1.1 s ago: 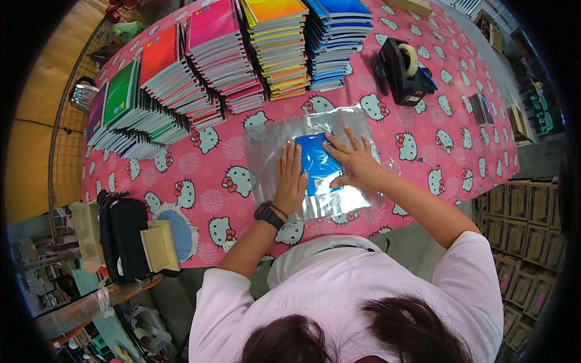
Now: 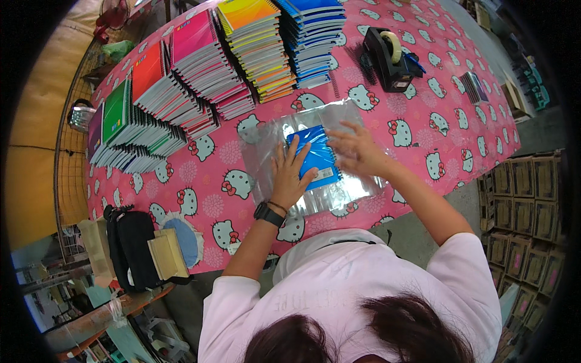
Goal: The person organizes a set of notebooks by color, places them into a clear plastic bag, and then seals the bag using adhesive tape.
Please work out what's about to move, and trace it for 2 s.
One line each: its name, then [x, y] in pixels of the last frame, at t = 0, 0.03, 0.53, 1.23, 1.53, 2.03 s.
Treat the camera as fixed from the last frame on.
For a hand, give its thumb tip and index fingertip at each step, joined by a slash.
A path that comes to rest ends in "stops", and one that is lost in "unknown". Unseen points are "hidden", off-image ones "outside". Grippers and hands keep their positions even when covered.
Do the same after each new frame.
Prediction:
right hand: [339, 169]/[326, 138] [339, 171]/[325, 140] [324, 181]/[311, 142] [326, 198]/[326, 142] [404, 86]/[417, 73] [400, 62]/[407, 57]

